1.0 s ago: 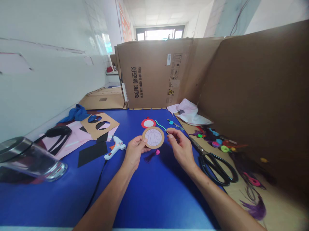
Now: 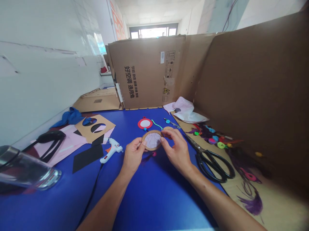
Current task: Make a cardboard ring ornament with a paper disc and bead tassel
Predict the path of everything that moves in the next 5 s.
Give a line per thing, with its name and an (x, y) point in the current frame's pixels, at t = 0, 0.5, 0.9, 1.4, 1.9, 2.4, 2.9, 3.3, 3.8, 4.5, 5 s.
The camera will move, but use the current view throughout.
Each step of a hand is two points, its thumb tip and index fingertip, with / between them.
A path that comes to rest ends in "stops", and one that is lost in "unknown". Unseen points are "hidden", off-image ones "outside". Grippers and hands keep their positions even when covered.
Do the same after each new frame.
right hand: (163, 138)/(161, 133) (163, 138)/(159, 136) (164, 137)/(161, 135) (166, 135)/(163, 134) (166, 135)/(164, 134) (166, 135)/(164, 134) (166, 136)/(164, 135) (165, 136)/(164, 135) (160, 138)/(161, 134) (155, 144)/(157, 134) (155, 145)/(156, 134)

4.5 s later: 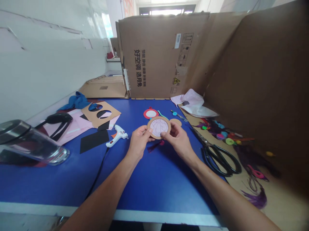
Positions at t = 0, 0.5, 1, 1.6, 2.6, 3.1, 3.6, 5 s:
right hand: (161, 132)/(164, 124) (161, 133)/(163, 124) (161, 133)/(163, 123) (161, 134)/(163, 123) (161, 135)/(162, 124) (161, 134)/(162, 124) (170, 126)/(170, 121) (172, 124)/(171, 123)

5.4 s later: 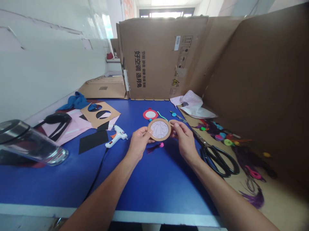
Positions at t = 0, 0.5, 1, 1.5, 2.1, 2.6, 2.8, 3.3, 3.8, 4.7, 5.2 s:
brown cardboard ring ornament with paper disc and pink bead tassel: (159, 130) (153, 124) (150, 122) (155, 125) (158, 129) (160, 130) stops
left hand: (156, 129)/(154, 132) (150, 125)/(148, 127) (147, 123)/(145, 125) (151, 126)/(149, 128) (155, 128)/(154, 130) (158, 130)/(156, 132) stops
right hand: (174, 123)/(170, 124) (169, 130)/(167, 127) (166, 136)/(161, 134) (162, 135)/(164, 126) (165, 128)/(163, 128) (168, 126)/(167, 130) (169, 126)/(168, 131) (172, 124)/(171, 132) (168, 126)/(169, 133) stops

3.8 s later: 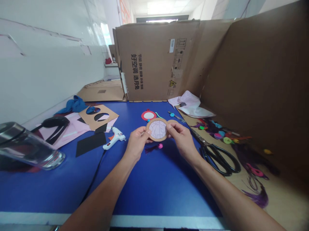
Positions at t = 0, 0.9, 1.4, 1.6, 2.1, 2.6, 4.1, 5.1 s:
brown cardboard ring ornament with paper disc and pink bead tassel: (157, 130) (159, 130) (159, 130) (159, 130) (158, 130) (154, 127) (158, 129) (163, 135)

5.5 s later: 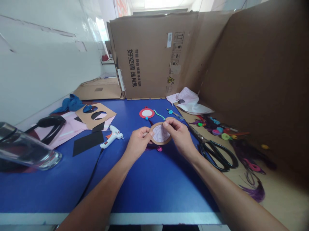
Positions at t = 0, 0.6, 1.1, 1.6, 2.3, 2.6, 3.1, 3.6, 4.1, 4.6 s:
brown cardboard ring ornament with paper disc and pink bead tassel: (160, 133) (156, 127) stops
left hand: (156, 132)/(156, 134) (152, 127)/(150, 130) (151, 127)/(150, 129) (152, 127)/(149, 128) stops
right hand: (163, 123)/(164, 127) (170, 120)/(167, 120) (166, 124)/(165, 120) (166, 124)/(165, 121) (167, 125)/(165, 123) (167, 124)/(166, 122) (171, 118)/(170, 119) (169, 121)/(168, 121) stops

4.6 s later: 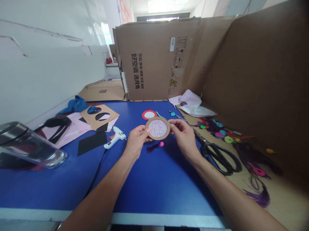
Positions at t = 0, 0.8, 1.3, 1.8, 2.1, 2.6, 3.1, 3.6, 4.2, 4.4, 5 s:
left hand: (154, 128)/(150, 131) (153, 128)/(150, 131) (152, 127)/(150, 130) (151, 127)/(149, 130) (153, 128)/(150, 131) (152, 127)/(149, 130) (153, 127)/(150, 130) (151, 128)/(149, 131) (148, 133)/(150, 131) (148, 133)/(149, 131) (152, 128)/(149, 130)
right hand: (170, 124)/(169, 124) (169, 124)/(169, 124) (167, 127)/(167, 127) (166, 129)/(166, 128) (164, 129)/(164, 127) (164, 131)/(164, 131) (163, 131)/(162, 130) (162, 132)/(162, 132) (162, 130)/(163, 130) (162, 128)/(162, 126) (163, 126)/(164, 130)

